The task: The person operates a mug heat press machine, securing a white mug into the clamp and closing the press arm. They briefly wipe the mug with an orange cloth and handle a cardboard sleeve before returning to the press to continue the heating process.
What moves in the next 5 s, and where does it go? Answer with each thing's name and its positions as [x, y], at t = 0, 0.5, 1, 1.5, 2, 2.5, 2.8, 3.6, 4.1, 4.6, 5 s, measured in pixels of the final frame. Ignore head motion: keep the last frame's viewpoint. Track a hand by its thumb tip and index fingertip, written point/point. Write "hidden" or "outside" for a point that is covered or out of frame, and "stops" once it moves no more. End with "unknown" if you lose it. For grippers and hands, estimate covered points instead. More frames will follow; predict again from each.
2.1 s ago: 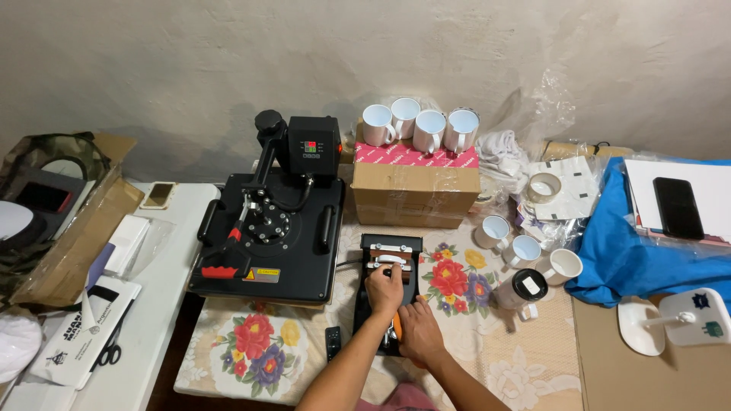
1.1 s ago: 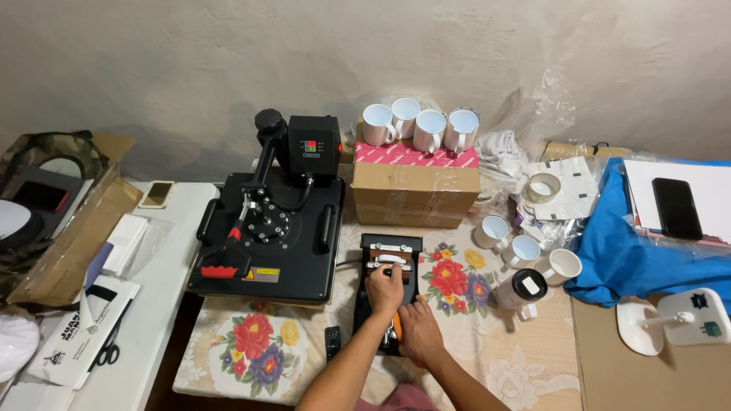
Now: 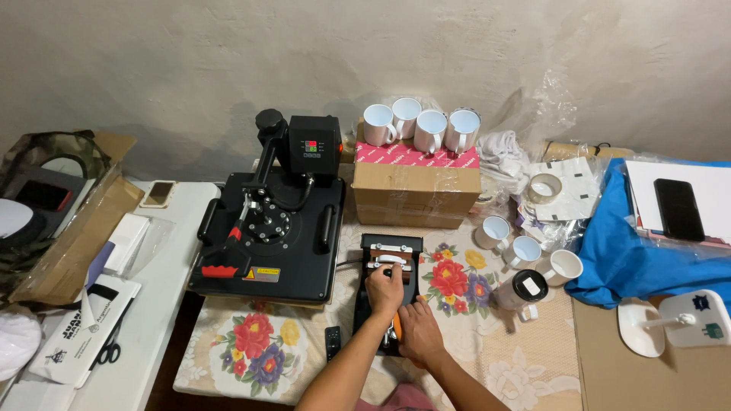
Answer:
orange cloth: [397, 325] [397, 325] [395, 321] [395, 325] [395, 326] [395, 324] [395, 325] [396, 326] [396, 326] [404, 318] [437, 312]
black mug press lever: hidden hidden hidden hidden hidden hidden hidden hidden hidden [381, 362] [383, 386]
left hand: [397, 262]/[400, 277] [398, 262]/[398, 279] [401, 262]/[399, 284] [396, 267]/[397, 284] [395, 267]/[394, 285] [395, 267]/[395, 283] [395, 267]/[394, 284] [395, 268]/[394, 285] [396, 269]/[389, 289] [389, 386]/[397, 397] [394, 407]/[382, 403]
right hand: [405, 336]/[402, 320] [405, 338]/[402, 320] [406, 338]/[402, 318] [404, 339]/[401, 319] [403, 339]/[401, 320] [403, 338]/[401, 320] [404, 340]/[401, 319] [403, 341]/[401, 319] [403, 336]/[401, 320] [399, 341]/[404, 318] [441, 314]/[445, 313]

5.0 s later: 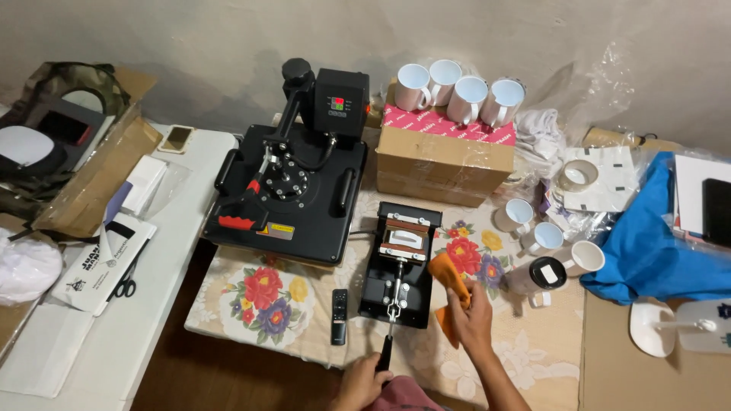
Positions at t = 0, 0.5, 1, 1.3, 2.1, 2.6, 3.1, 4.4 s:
white mug: [405, 239] [403, 238] [398, 238] [440, 249] [487, 317] [506, 346] [373, 361] outside
orange cloth: [449, 290] [413, 240] [422, 252] [451, 284] [492, 340] [510, 367] [390, 389] outside
brown cardboard sleeve: hidden hidden [391, 234] [431, 242] [493, 299] [503, 285] [472, 314] hidden
left hand: [393, 373]/[382, 368] [393, 365]/[380, 357] [386, 369]/[379, 368] [383, 366]/[374, 367] [462, 328]/[467, 299] [469, 280]/[475, 270] outside/[365, 410] outside
right hand: [453, 292]/[456, 292] [384, 245]/[395, 241] [413, 246]/[416, 232] [461, 273]/[462, 266] [508, 346]/[508, 330] [523, 370]/[523, 352] [398, 380]/[395, 354] outside

